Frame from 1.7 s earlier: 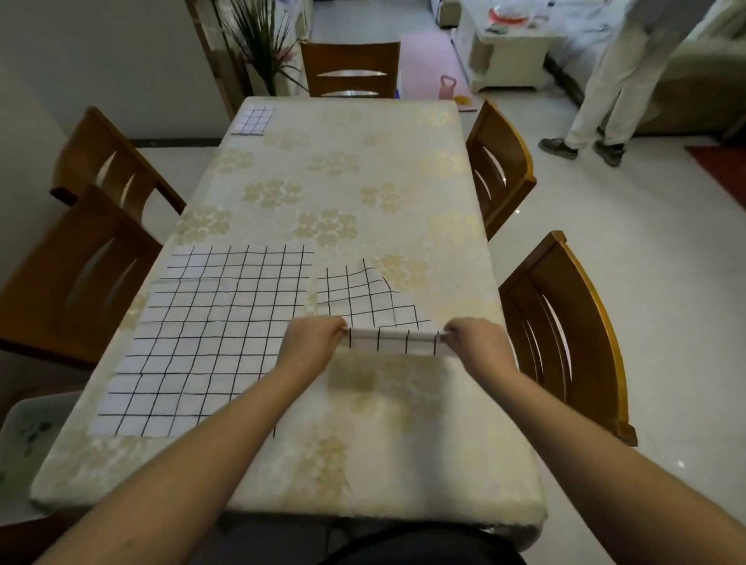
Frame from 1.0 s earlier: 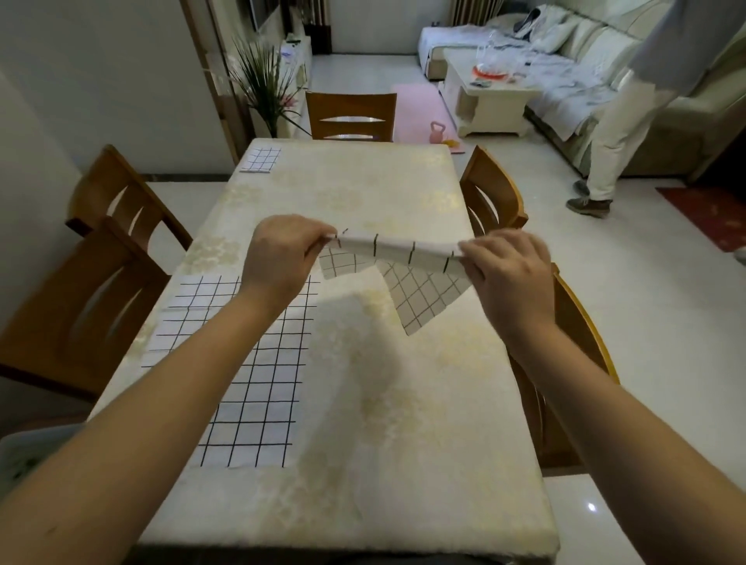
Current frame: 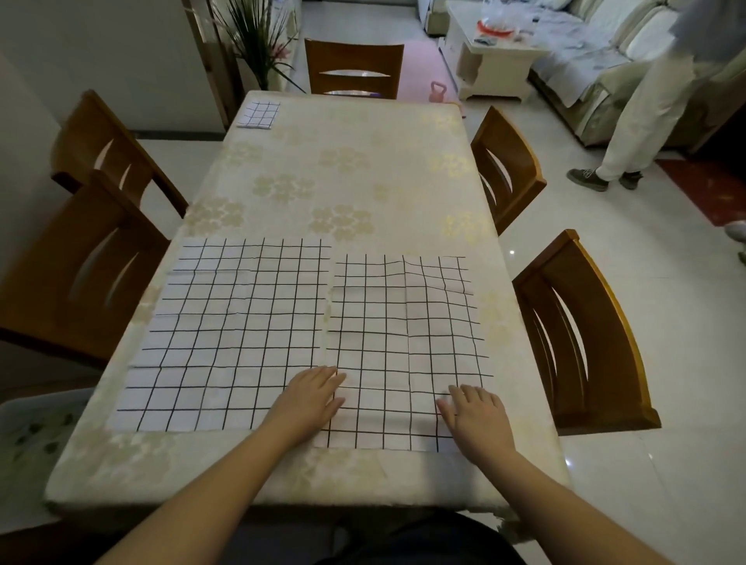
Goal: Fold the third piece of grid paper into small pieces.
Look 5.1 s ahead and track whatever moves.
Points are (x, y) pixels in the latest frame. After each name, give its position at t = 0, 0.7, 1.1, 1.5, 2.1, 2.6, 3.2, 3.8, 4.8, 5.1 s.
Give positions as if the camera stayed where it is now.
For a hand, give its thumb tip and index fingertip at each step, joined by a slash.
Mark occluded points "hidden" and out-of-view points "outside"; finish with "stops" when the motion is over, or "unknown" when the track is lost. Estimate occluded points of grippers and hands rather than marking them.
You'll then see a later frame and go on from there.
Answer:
white grid paper: (404, 344) (407, 338) (407, 338) (407, 338) (407, 338) (407, 338) (407, 338) (407, 335) (406, 271) (406, 259)
left hand: (342, 397)/(342, 373) (387, 350)/(386, 325) (374, 351)/(365, 320) (392, 300)/(394, 284) (380, 291)/(374, 267) (389, 367)/(384, 340) (359, 345)/(358, 336) (356, 335)/(354, 330) (343, 228)/(341, 231) (326, 254)/(325, 256)
right hand: (440, 398)/(449, 386) (411, 339)/(412, 317) (449, 340)/(453, 316) (403, 295)/(402, 279) (438, 284)/(442, 265) (413, 362)/(419, 337) (450, 344)/(452, 328) (451, 338)/(453, 334) (486, 251)/(482, 243) (494, 274)/(492, 265)

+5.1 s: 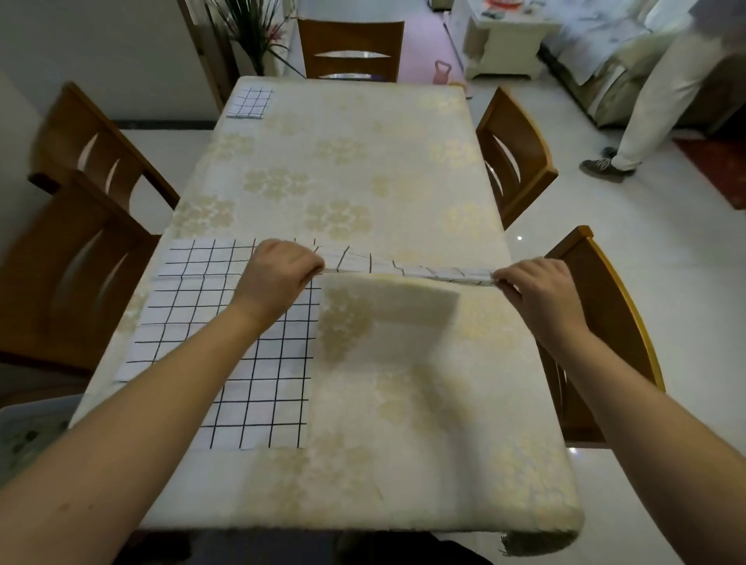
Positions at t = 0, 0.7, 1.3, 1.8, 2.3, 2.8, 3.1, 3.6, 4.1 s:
white grid paper: (402, 269) (379, 356) (379, 355) (385, 356) (383, 353) (385, 355) (385, 356) (387, 364) (383, 365)
left hand: (314, 264)/(313, 266) (315, 408)/(311, 389) (405, 419)/(418, 411) (415, 403)/(420, 413) (423, 400)/(422, 400) (424, 390)/(422, 390) (424, 386)/(423, 384) (437, 422)/(431, 418) (366, 412)/(349, 375)
right hand: (500, 283)/(498, 273) (466, 422)/(472, 395) (466, 406)/(464, 417) (464, 409)/(463, 412) (472, 409)/(474, 389) (458, 389)/(459, 390) (467, 378)/(461, 377) (507, 379)/(487, 378) (419, 392)/(426, 362)

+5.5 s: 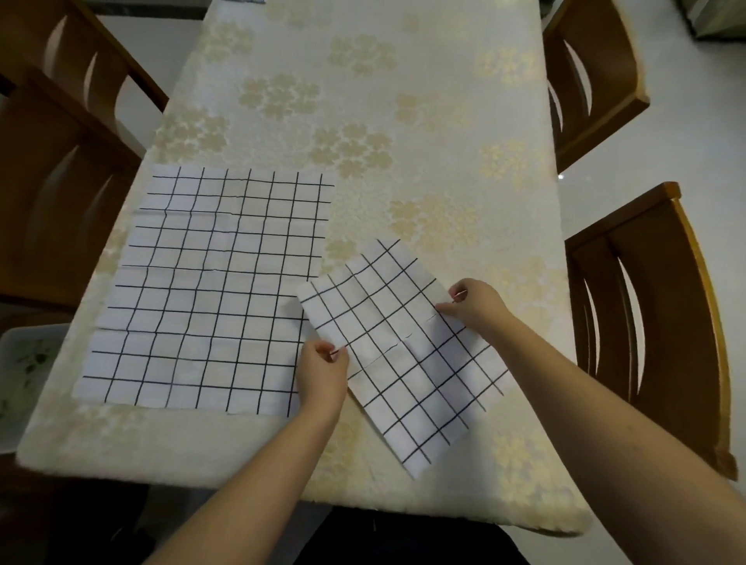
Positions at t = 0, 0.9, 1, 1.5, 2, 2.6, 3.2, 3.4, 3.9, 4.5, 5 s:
white grid paper: (402, 350) (429, 354) (429, 354) (429, 354) (429, 354) (432, 352) (443, 354) (438, 353) (436, 354) (438, 387) (447, 407)
left hand: (343, 346)/(333, 346) (411, 348)/(410, 318) (410, 349)/(409, 317) (411, 354)/(397, 307) (355, 320)/(343, 316) (363, 341)/(360, 338) (364, 342)/(356, 329) (369, 343)/(360, 337) (368, 337)/(365, 336) (361, 351)/(367, 339) (359, 378)/(364, 381)
right hand: (435, 302)/(448, 297) (430, 340)/(436, 314) (429, 342)/(437, 312) (434, 345)/(462, 304) (514, 349)/(518, 339) (499, 351)/(501, 350) (508, 355)/(505, 342) (507, 362)/(502, 349) (511, 363)/(509, 351) (531, 387)/(533, 368) (556, 425)/(550, 418)

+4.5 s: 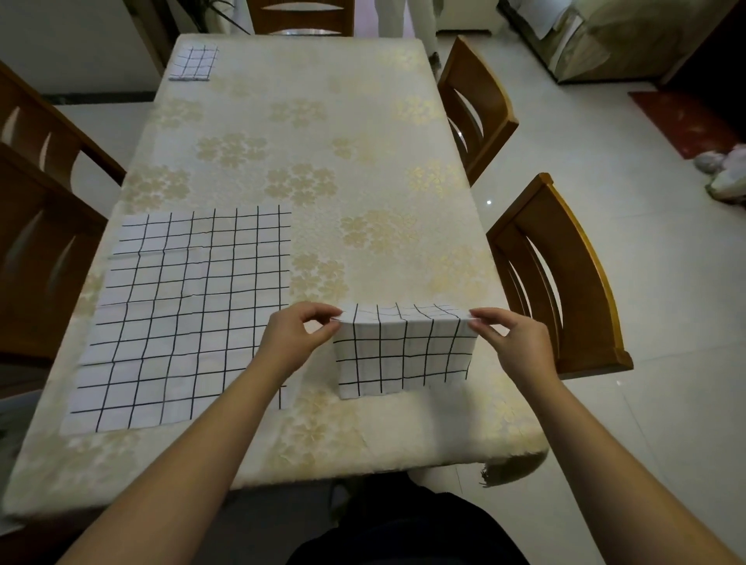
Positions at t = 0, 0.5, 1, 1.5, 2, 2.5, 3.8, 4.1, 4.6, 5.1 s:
white grid paper: (404, 346) (413, 354) (396, 351) (396, 351) (398, 349) (408, 341) (392, 357) (393, 356) (386, 350) (385, 341)
left hand: (336, 323)/(339, 312) (338, 336)/(342, 336) (339, 300)/(336, 285) (374, 345)/(369, 315) (364, 313)/(364, 304) (367, 320)/(365, 315) (365, 331)/(369, 305) (361, 331)/(363, 311) (355, 321)/(351, 323) (342, 325)/(347, 327)
right hand: (471, 323)/(471, 310) (490, 338)/(485, 334) (450, 291)/(452, 281) (399, 341)/(406, 315) (437, 307)/(435, 298) (426, 285)/(430, 282) (414, 332)/(421, 331) (414, 332)/(419, 324) (408, 334)/(418, 330) (412, 328)/(406, 332)

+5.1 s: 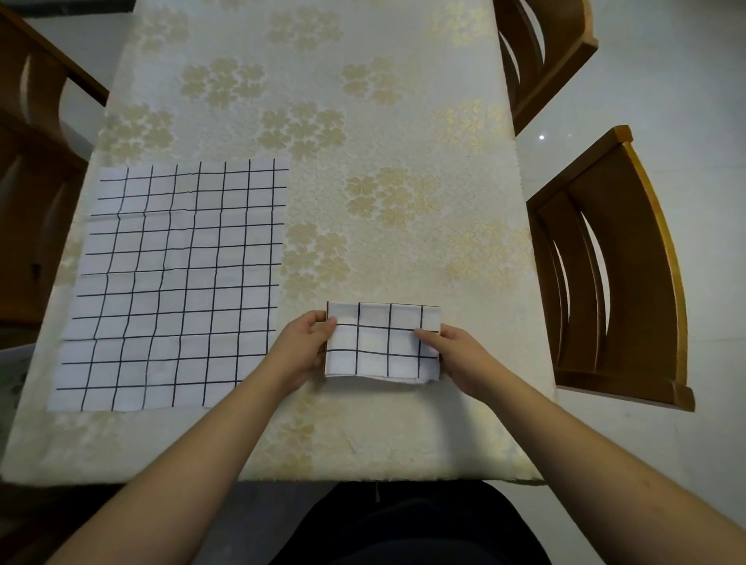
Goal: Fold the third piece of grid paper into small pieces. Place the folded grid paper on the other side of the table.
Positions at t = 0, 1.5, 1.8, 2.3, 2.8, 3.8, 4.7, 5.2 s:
white grid paper: (382, 341) (626, 554) outside outside outside outside outside outside
left hand: (334, 320)/(340, 320) (529, 485)/(535, 458) outside outside outside outside outside outside
right hand: (416, 330)/(408, 332) outside outside outside outside outside outside outside

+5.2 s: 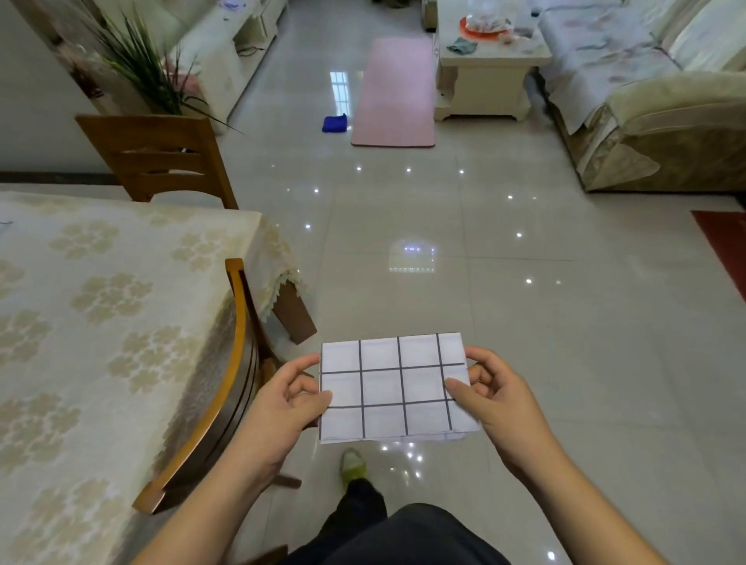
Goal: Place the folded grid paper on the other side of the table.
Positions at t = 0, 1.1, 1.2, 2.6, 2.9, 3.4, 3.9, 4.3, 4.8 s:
white grid paper: (396, 388) (378, 158) (380, 142) (250, 60) (232, 38) (177, 46) (106, 32) (64, 29) outside
left hand: (339, 394)/(326, 355) (341, 163)/(337, 145) (344, 147)/(339, 130) (225, 71)/(215, 62) (210, 48)/(197, 41) (164, 61)/(148, 59) (93, 46)/(76, 42) (50, 41)/(37, 44) outside
right hand: (447, 383)/(448, 355) (407, 153)/(407, 139) (408, 137)/(406, 124) (266, 51)/(261, 44) (247, 30)/(240, 25) (187, 33)/(177, 29) (113, 20)/(104, 16) (70, 18)/(59, 13) outside

